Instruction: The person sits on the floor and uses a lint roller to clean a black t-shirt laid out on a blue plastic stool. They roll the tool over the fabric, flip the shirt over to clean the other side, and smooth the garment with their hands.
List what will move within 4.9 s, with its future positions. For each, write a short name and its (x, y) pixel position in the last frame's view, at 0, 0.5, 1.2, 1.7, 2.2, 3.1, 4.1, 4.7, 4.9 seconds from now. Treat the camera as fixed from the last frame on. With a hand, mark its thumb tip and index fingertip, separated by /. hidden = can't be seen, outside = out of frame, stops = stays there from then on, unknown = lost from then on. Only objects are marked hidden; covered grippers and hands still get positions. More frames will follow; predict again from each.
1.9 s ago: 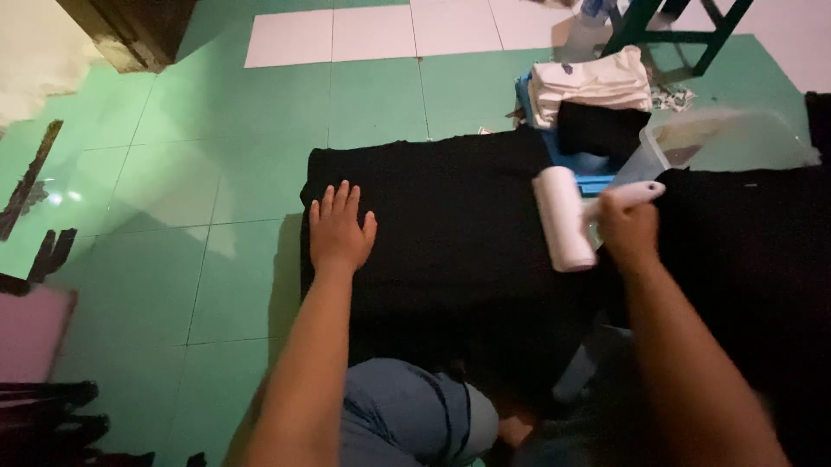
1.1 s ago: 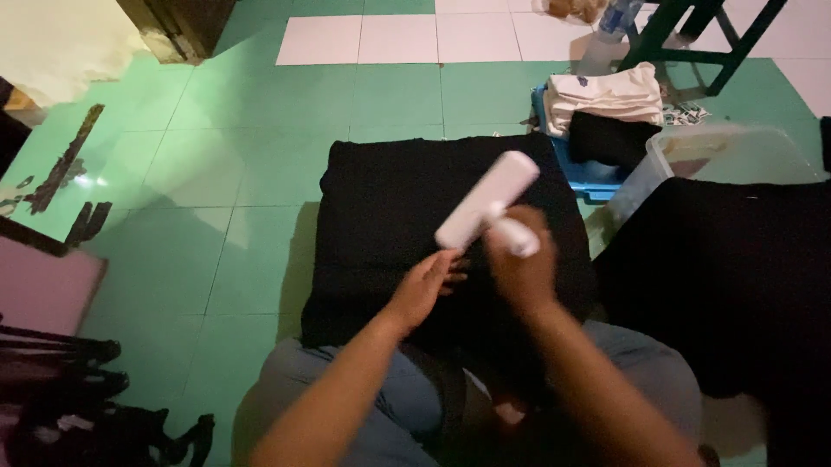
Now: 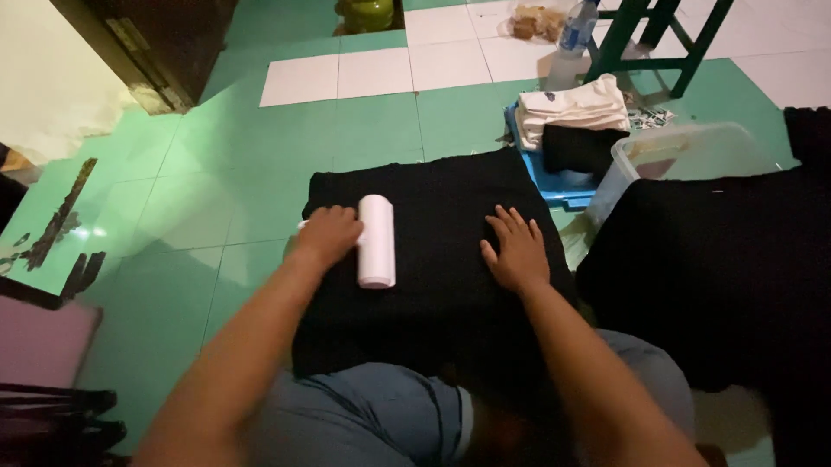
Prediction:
white lint roller: (374, 240) (255, 261) (399, 219) (295, 238) (260, 285) (246, 381) (207, 399) stops
black t-shirt: (432, 262) (432, 262) (432, 262) (432, 262) (432, 262) (432, 262) (426, 277) (424, 306) (425, 351)
left hand: (351, 239)/(350, 231) (214, 249)/(220, 259) (370, 208)/(368, 212) (251, 247)/(255, 251) (239, 309)/(237, 307) (254, 408)/(242, 425) (333, 273)/(334, 264) (301, 316)/(307, 303) (289, 386)/(289, 399)
right hand: (482, 241)/(488, 220) (482, 243)/(488, 221) (482, 245)/(488, 220) (484, 245)/(487, 221) (483, 245)/(487, 220) (481, 245)/(486, 220) (511, 267)/(511, 261) (520, 306)/(533, 302) (575, 369)/(570, 371)

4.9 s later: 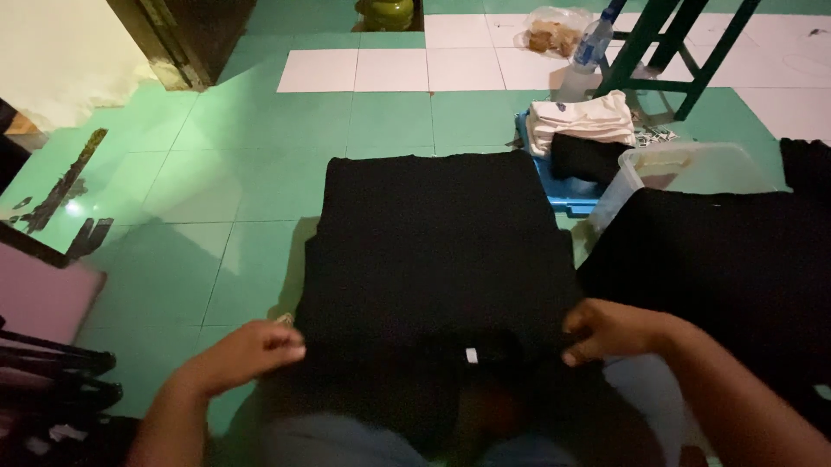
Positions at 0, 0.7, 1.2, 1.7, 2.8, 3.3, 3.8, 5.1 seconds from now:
black t-shirt: (438, 324) (434, 254) (434, 250) (429, 249) (430, 247) (424, 221) (423, 185) (433, 246)
left hand: (302, 351)/(301, 364) (315, 159)/(311, 164) (335, 167)/(318, 162) (307, 246)/(302, 247) (298, 219)/(290, 225) (214, 130)/(221, 132) (198, 52)/(203, 55) (274, 314)/(288, 318)
right hand: (575, 354)/(570, 357) (551, 163)/(548, 159) (519, 164)/(530, 148) (555, 244)/(567, 242) (563, 222)/(571, 226) (655, 120)/(637, 113) (666, 64)/(658, 81) (613, 297)/(603, 307)

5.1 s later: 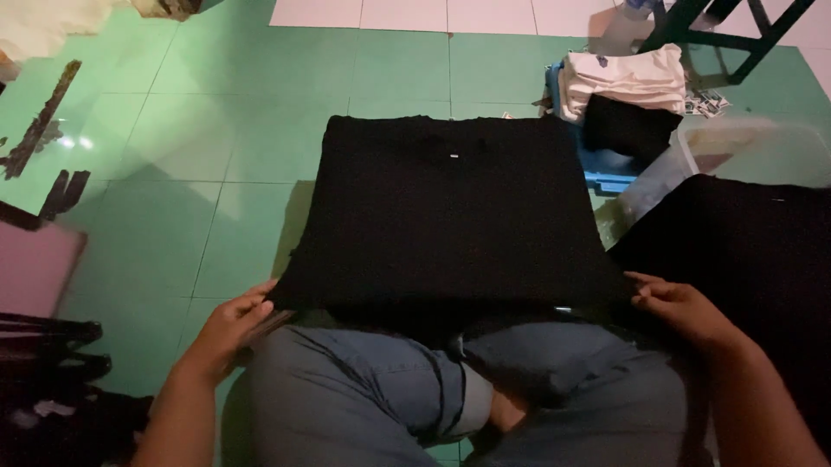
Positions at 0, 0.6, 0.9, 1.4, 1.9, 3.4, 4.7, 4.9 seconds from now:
left hand: (271, 302)/(286, 304) (276, 313)/(283, 316) (281, 213)/(280, 210) (345, 157)/(339, 158) (331, 158)/(329, 158) (324, 147)/(319, 149) (423, 245)/(406, 209) (380, 246)/(358, 211)
right hand: (646, 297)/(633, 306) (632, 314)/(617, 319) (602, 211)/(597, 204) (569, 172)/(577, 166) (568, 166)/(569, 155) (559, 144)/(570, 149) (474, 246)/(487, 207) (534, 244)/(555, 208)

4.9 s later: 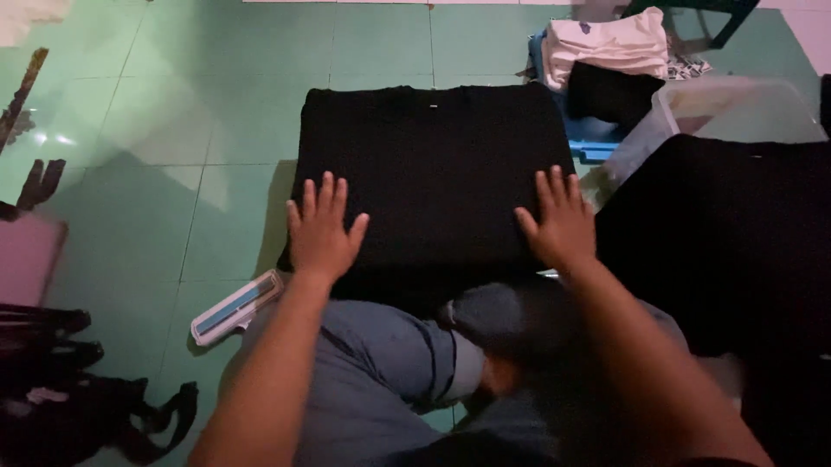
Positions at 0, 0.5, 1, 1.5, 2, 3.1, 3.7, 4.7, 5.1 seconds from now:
left hand: (365, 217)/(341, 183) (414, 247)/(413, 214) (403, 241)/(405, 235) (400, 257)/(406, 242) (416, 256)/(424, 237) (286, 264)/(300, 237) (263, 287)/(275, 262) (257, 269)/(257, 264) (418, 199)/(417, 169)
right hand: (518, 210)/(539, 173) (502, 242)/(503, 207) (497, 237)/(501, 239) (501, 238)/(504, 240) (459, 260)/(464, 229) (596, 246)/(571, 210) (597, 252)/(572, 222) (566, 254)/(575, 221) (425, 202)/(425, 167)

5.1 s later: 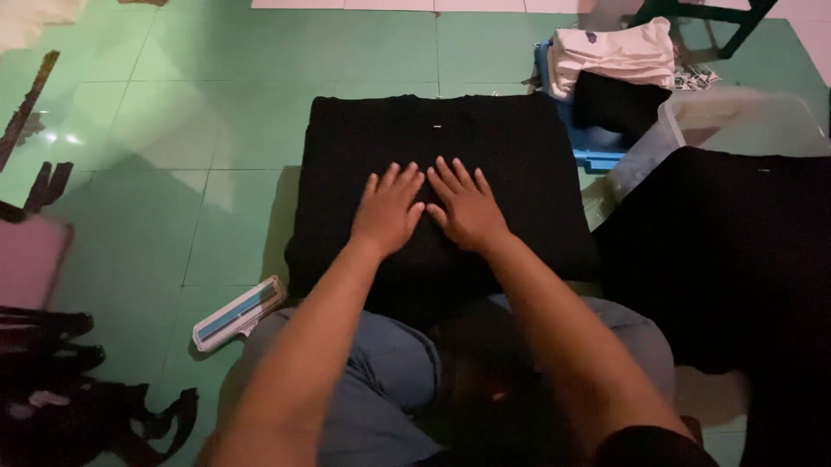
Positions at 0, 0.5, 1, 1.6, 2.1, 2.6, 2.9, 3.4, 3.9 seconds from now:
left hand: (422, 205)/(421, 175) (370, 166)/(353, 139) (368, 164)/(349, 138) stops
right hand: (429, 209)/(430, 173) (510, 153)/(531, 125) (516, 169)/(525, 137) (517, 161)/(547, 133) (505, 196)/(525, 159) (413, 247)/(408, 202) (459, 209)/(465, 170) (548, 187)/(567, 155) (564, 198)/(575, 164)

